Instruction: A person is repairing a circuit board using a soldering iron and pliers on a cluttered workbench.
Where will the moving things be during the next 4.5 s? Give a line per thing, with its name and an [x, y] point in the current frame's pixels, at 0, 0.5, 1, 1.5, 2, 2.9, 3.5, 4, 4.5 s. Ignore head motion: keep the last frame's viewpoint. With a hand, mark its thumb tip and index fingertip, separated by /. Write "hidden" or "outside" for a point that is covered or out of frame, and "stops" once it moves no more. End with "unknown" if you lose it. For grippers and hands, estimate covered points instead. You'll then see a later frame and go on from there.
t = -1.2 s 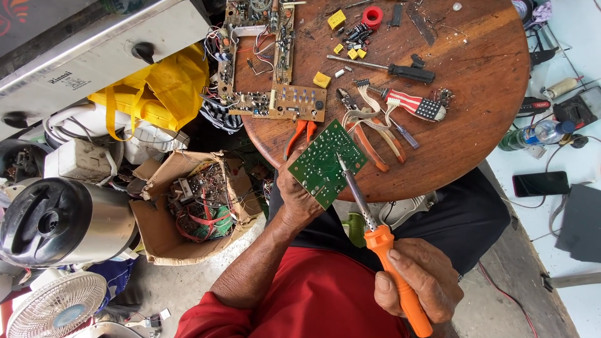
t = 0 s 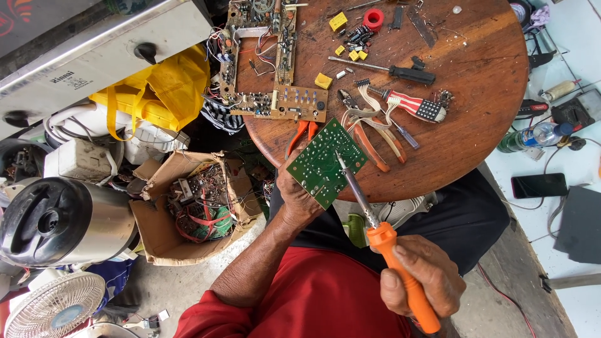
orange-handled soldering iron: [382, 238] [391, 237] [387, 239] [407, 164] [421, 160] [404, 145] [413, 149] [415, 161] [416, 143]
green circuit board with ribbon cables: [327, 163] [326, 165] [321, 167] [329, 93] [322, 94] stops
small black capacitor: hidden hidden hidden hidden [338, 137] [366, 179] [371, 181] [370, 186] [374, 182]
left hand: [341, 163]/[321, 144] [343, 164]/[324, 146] [343, 166]/[322, 149] [332, 109]/[333, 108] [339, 141]/[337, 127] [376, 198]/[372, 166] [376, 189]/[375, 172] [365, 181]/[374, 174] [376, 194]/[376, 175]
right hand: [390, 271]/[402, 250] [407, 269]/[413, 245] [399, 271]/[408, 247] [411, 190]/[414, 172] [405, 185]/[420, 173] [378, 178]/[404, 163] [384, 181]/[406, 172] [377, 189]/[404, 185] [393, 180]/[420, 163]

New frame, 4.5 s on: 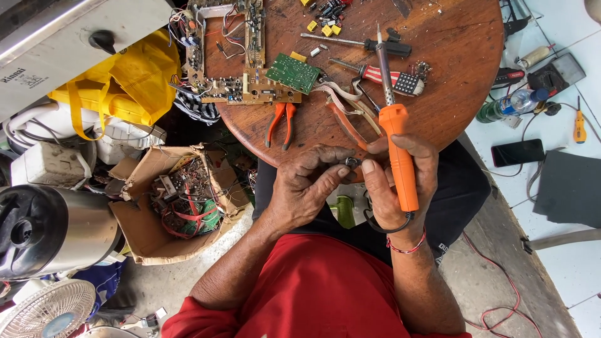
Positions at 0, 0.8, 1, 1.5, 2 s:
orange-handled soldering iron: [393, 118] [381, 127] [377, 132] [373, 136] [370, 140]
small black capacitor: [352, 162] [346, 156] [344, 155] stops
left hand: [355, 174]/[354, 155] [342, 162]/[354, 148] [338, 159]/[350, 144] [334, 157]/[347, 143] [328, 156]/[343, 142]
right hand: [372, 158]/[398, 138] [359, 164]/[380, 147] [352, 166]/[377, 150] [347, 166]/[372, 155] [342, 169]/[363, 164]

